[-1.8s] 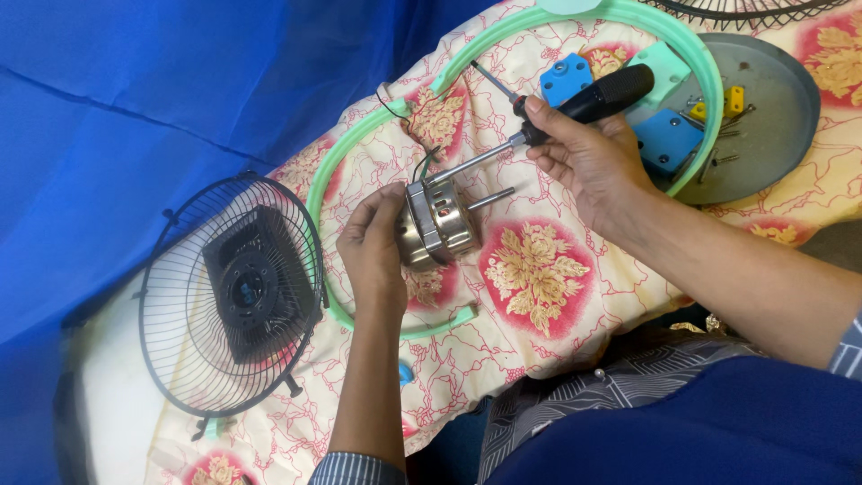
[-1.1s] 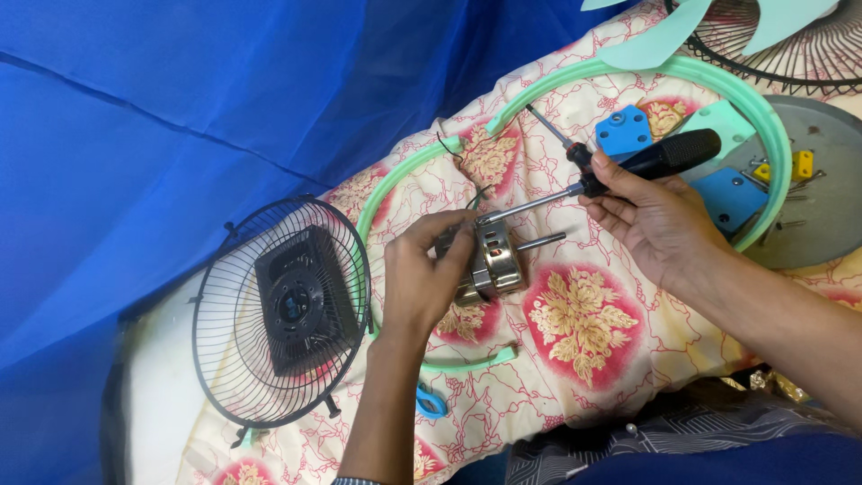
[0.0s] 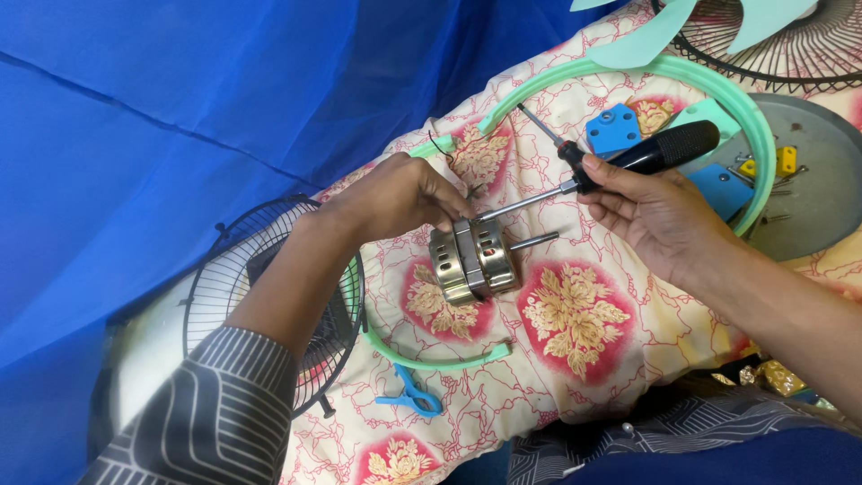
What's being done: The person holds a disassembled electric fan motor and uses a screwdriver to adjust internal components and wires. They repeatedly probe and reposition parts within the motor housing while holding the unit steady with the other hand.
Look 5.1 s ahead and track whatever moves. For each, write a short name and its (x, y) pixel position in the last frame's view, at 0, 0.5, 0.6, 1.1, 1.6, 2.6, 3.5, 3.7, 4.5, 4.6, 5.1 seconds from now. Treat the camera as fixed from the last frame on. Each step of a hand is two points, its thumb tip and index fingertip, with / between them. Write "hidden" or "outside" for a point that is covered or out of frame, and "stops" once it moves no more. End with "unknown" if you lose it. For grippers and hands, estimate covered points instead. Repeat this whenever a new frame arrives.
silver metal fan motor: (471, 259) (478, 257) (479, 257) (481, 254) (483, 248) (476, 238) (480, 242) (483, 245) (493, 229) stops
large black-handled screwdriver: (594, 179) (592, 176) (593, 179) (596, 173) (593, 152) (584, 155) (577, 144) (580, 146) (592, 120) (600, 104) (529, 153)
left hand: (446, 219)/(472, 214) (450, 224)/(476, 213) (450, 220)/(478, 214) (452, 228)/(482, 216) (450, 219)/(479, 202) (437, 210)/(461, 195) (448, 211)/(455, 202) (453, 212)/(454, 196) outside (861, 228)/outside (741, 234)/(777, 137)
right hand: (598, 166)/(596, 166) (608, 160)/(601, 163) (606, 160)/(600, 165) (602, 155)/(595, 163) (601, 128)/(595, 132) (594, 139)/(596, 142) (574, 129)/(597, 127) (581, 133)/(600, 126) (593, 130)/(591, 130) (596, 128)/(592, 129) (603, 130)/(599, 129)

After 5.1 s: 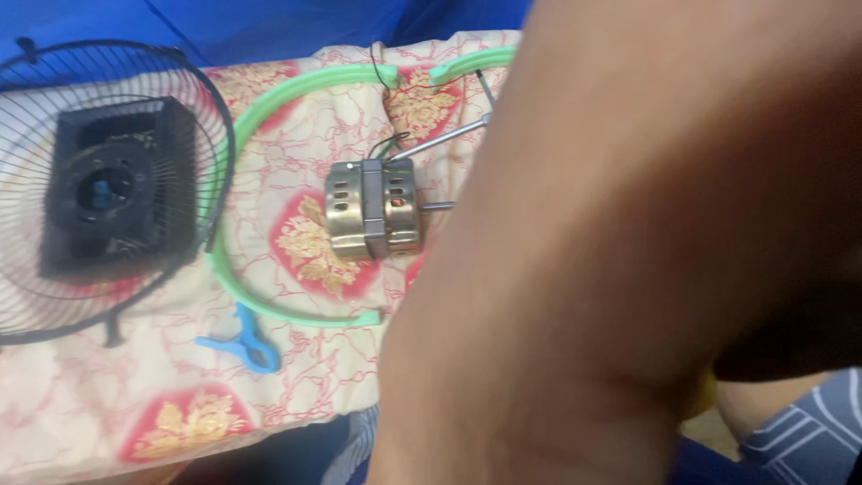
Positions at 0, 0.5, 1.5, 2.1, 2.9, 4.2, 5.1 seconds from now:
silver metal fan motor: (373, 209) (373, 209) (422, 215) (420, 216) (423, 212) stops
large black-handled screwdriver: (482, 123) (562, 113) (548, 106) (547, 99) (546, 103) stops
left hand: (748, 264)/(795, 165) (623, 238)/(661, 172) (385, 171)/(386, 170) (386, 179)/(389, 172) (396, 185)/(384, 160) stops
right hand: (563, 118)/(558, 115) (572, 100)/(564, 97) (576, 91)/(567, 91) (581, 81)/(575, 82) (575, 86)/(566, 87) (572, 103)/(561, 94) (556, 82)/(563, 91)

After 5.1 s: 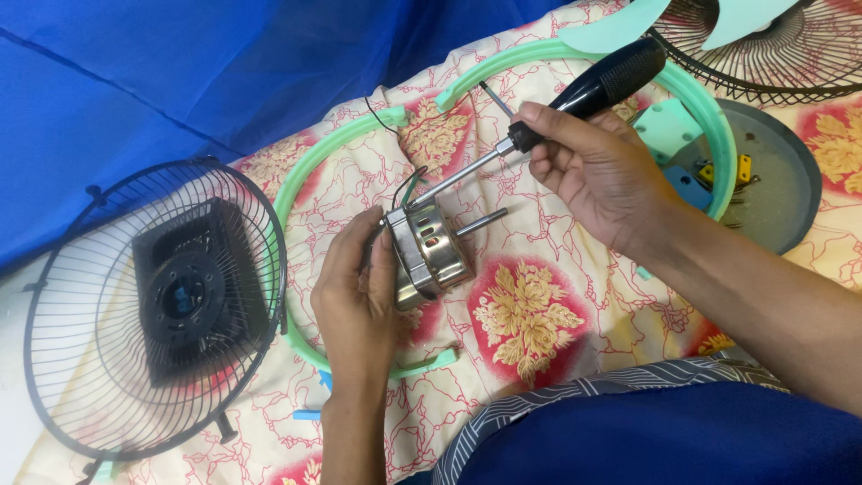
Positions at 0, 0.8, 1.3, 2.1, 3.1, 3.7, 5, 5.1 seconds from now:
silver metal fan motor: (420, 253) (417, 251) (414, 255) (419, 257) (427, 256) (424, 253) (445, 240) (442, 239)
large black-handled screwdriver: (529, 133) (518, 124) (511, 120) (524, 130) (542, 147) (522, 124) (545, 132) (546, 131)
left hand: (383, 234)/(374, 209) (378, 236)/(361, 203) (380, 240)/(364, 217) (385, 237)/(378, 211) (397, 239)/(370, 204) (394, 238)/(379, 210) (469, 290)/(413, 185) (467, 299)/(419, 185)
right hand: (531, 110)/(538, 118) (548, 114)/(531, 105) (535, 107)/(532, 103) (531, 107)/(531, 123) (534, 135)/(547, 126) (529, 104)/(531, 121) (560, 107)/(549, 116) (562, 109)/(552, 117)

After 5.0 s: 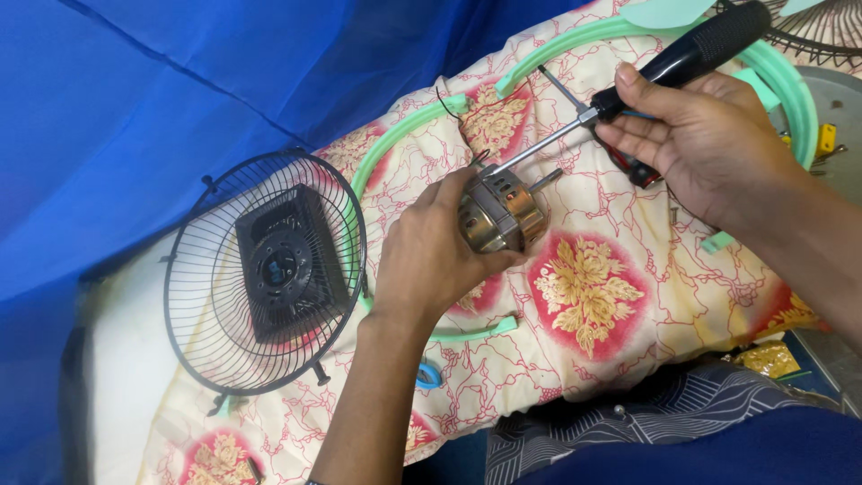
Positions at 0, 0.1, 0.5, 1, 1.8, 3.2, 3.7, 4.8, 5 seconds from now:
silver metal fan motor: (498, 214) (495, 213) (490, 222) (479, 226) (486, 222) (482, 233) (484, 237) (482, 227) (479, 224)
large black-handled screwdriver: (613, 102) (614, 102) (615, 105) (592, 126) (583, 114) (574, 108) (584, 121) (572, 110) (563, 110)
left hand: (519, 264)/(471, 162) (515, 272)/(476, 161) (489, 279)/(478, 174) (477, 285)/(470, 179) (493, 281)/(463, 184) (484, 280)/(464, 195) (473, 189)/(464, 188) (485, 223)/(441, 193) (512, 256)/(432, 190)
right hand: (629, 74)/(620, 84) (631, 77)/(623, 85) (625, 81)/(626, 85) (604, 106)/(603, 113) (594, 101)/(590, 107) (572, 93)/(586, 91) (595, 102)/(598, 100) (584, 91)/(576, 99) (569, 89)/(575, 100)

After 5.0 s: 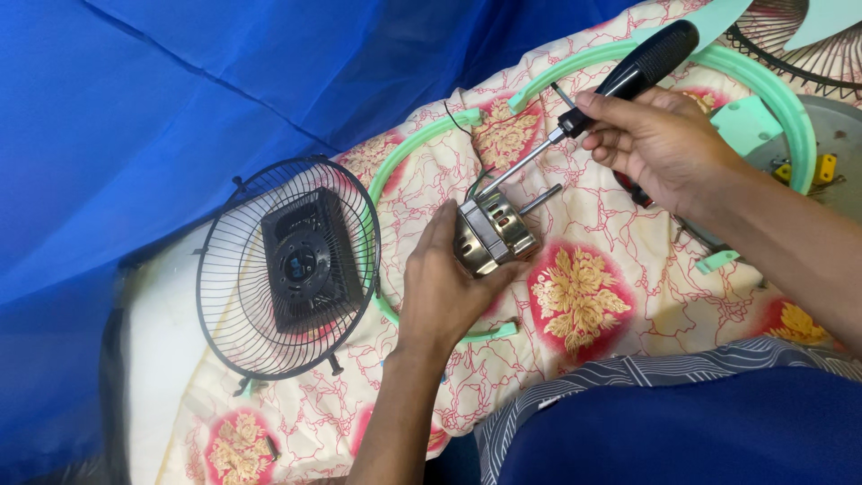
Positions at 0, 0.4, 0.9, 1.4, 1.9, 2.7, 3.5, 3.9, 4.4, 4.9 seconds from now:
large black-handled screwdriver: (579, 120) (568, 119) (563, 106) (563, 107) (571, 114) (569, 117) (568, 115) (568, 113) (563, 111) (556, 103)
left hand: (523, 264)/(447, 198) (522, 276)/(453, 210) (508, 286)/(449, 203) (510, 288)/(451, 203) (503, 286)/(454, 200) (505, 288)/(448, 215) (504, 280)/(448, 211) (501, 294)/(459, 211) (505, 295)/(454, 214) (503, 290)/(453, 215)
right hand: (585, 100)/(592, 110) (582, 109)/(582, 113) (575, 96)/(574, 99) (583, 95)/(571, 96) (576, 95)/(579, 88) (603, 98)/(589, 71) (576, 100)/(575, 110) (593, 98)/(581, 100) (576, 89)/(574, 76) (573, 91)/(564, 71)

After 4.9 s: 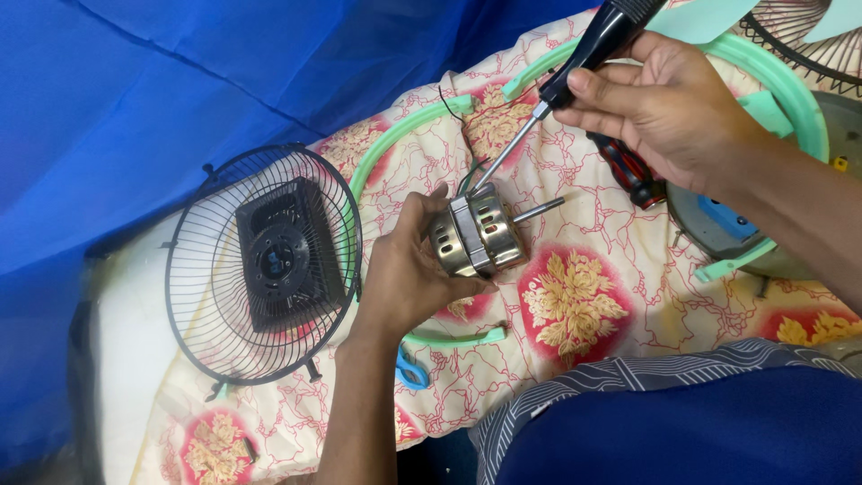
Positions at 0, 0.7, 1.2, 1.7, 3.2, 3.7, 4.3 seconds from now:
large black-handled screwdriver: (559, 90) (584, 100) (590, 111) (570, 99) (573, 97) (578, 102) (578, 109)
left hand: (496, 291)/(445, 210) (492, 290)/(452, 181) (492, 292)/(481, 184) (491, 293)/(470, 187) (494, 289)/(461, 183) (494, 286)/(448, 197) (494, 280)/(441, 194)
right hand: (578, 78)/(569, 54) (606, 88)/(592, 92) (616, 104)/(598, 108) (577, 83)/(576, 87) (592, 81)/(589, 31) (595, 95)/(581, 71) (579, 94)/(582, 100)

